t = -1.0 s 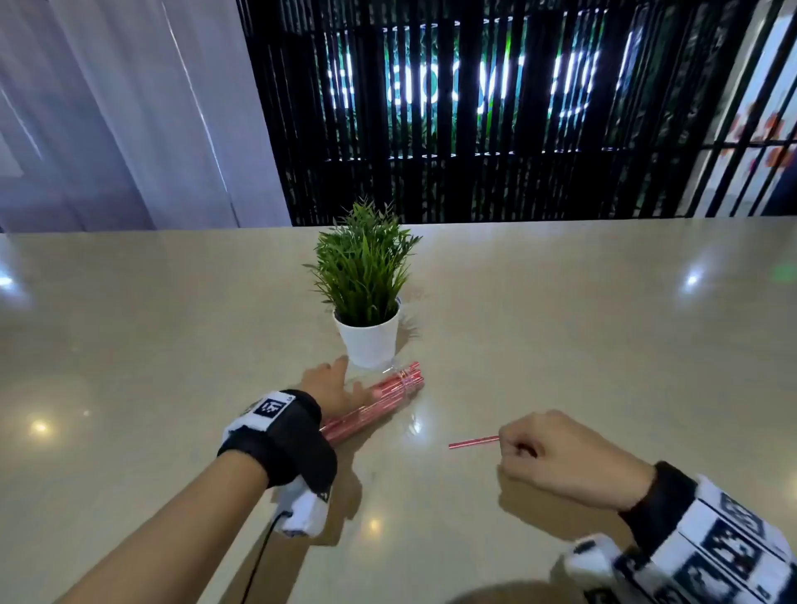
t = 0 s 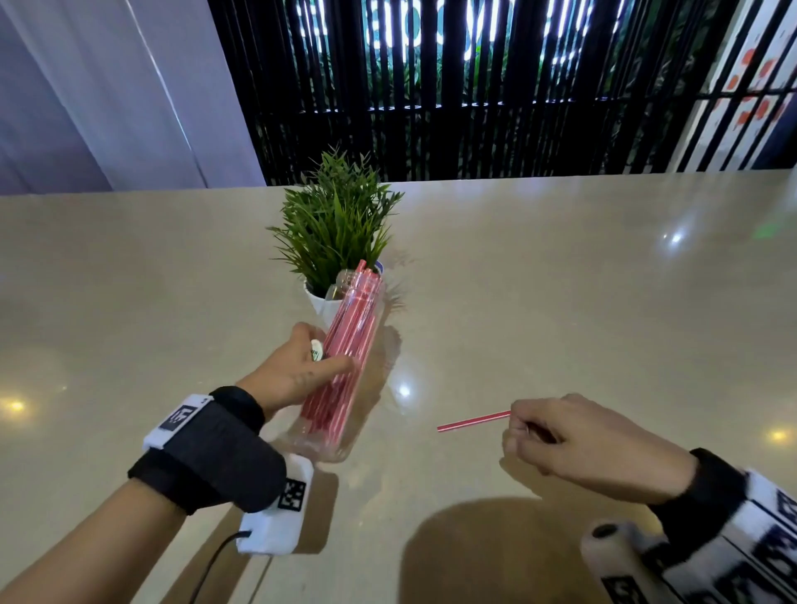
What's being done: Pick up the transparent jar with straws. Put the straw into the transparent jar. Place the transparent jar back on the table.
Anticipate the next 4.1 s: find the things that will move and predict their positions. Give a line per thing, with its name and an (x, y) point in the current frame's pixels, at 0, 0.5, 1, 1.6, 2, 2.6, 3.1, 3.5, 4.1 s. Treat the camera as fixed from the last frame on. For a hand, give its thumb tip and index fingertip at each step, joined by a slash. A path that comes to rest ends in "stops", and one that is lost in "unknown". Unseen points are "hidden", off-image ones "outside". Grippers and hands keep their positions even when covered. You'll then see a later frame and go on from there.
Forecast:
transparent jar with red straws: (341, 361) (359, 344) (363, 365) (373, 364) (394, 371) (394, 365) (391, 363) (388, 357) (409, 384)
red and white striped straw: (494, 417) (494, 417) (475, 422) (493, 335) (458, 104) (389, 232) (375, 286) hidden hidden
left hand: (360, 360)/(335, 337) (380, 356)/(357, 311) (383, 383)/(360, 326) (382, 369)/(369, 325) (405, 375)/(392, 325) (412, 369)/(391, 319) (406, 369)/(388, 317) (404, 361)/(386, 314) (419, 378)/(411, 327)
right hand: (506, 436)/(521, 449) (490, 390)/(472, 382) (485, 413)/(479, 413) (478, 322)/(469, 295) (449, 101)/(465, 86) (381, 224)/(398, 236) (371, 233)/(384, 246) (426, 214)/(425, 222) (413, 408)/(404, 345)

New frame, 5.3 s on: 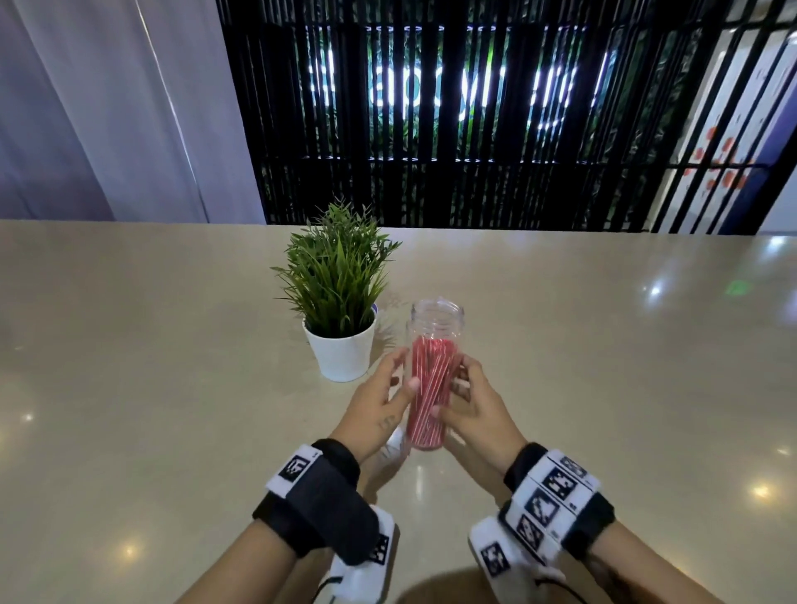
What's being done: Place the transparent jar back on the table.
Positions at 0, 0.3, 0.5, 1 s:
transparent jar with red straws: (431, 376) (371, 347) (300, 334) (250, 323)
left hand: (421, 377)/(419, 343) (356, 343)/(352, 322) (286, 334)/(278, 312) (238, 356)/(229, 305)
right hand: (431, 409)/(442, 353) (369, 374)/(381, 323) (298, 362)/(315, 311) (254, 351)/(273, 308)

